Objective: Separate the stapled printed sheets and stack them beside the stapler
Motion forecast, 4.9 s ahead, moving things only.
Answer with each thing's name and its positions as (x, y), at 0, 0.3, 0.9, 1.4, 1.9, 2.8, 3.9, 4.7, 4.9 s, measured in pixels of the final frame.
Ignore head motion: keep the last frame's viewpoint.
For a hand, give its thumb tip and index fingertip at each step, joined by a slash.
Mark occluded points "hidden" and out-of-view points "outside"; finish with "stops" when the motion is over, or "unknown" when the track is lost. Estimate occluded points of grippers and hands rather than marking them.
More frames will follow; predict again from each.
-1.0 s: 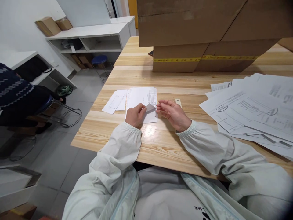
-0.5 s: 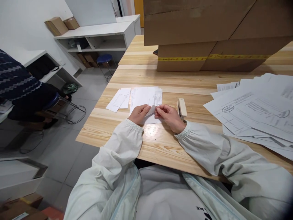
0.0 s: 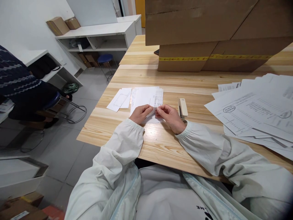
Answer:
white sheet with printed table: (147, 102) (147, 102) (147, 102) (147, 102) (148, 100) (175, 109) hidden (256, 71) (254, 72)
white sheet with printed text columns: hidden hidden hidden hidden (155, 120) (171, 129) (168, 126) stops
left hand: (154, 107)/(151, 114) (154, 108)/(153, 113) (154, 106)/(149, 114) (154, 113)/(154, 111) (153, 108)/(154, 109) (137, 96)/(159, 101) (158, 114)/(161, 109) (159, 115)/(162, 111) (159, 115)/(162, 111)
right hand: (156, 108)/(157, 111) (157, 108)/(158, 111) (156, 108)/(158, 111) (158, 106)/(159, 111) (155, 113)/(155, 108) (191, 120)/(187, 126) unknown

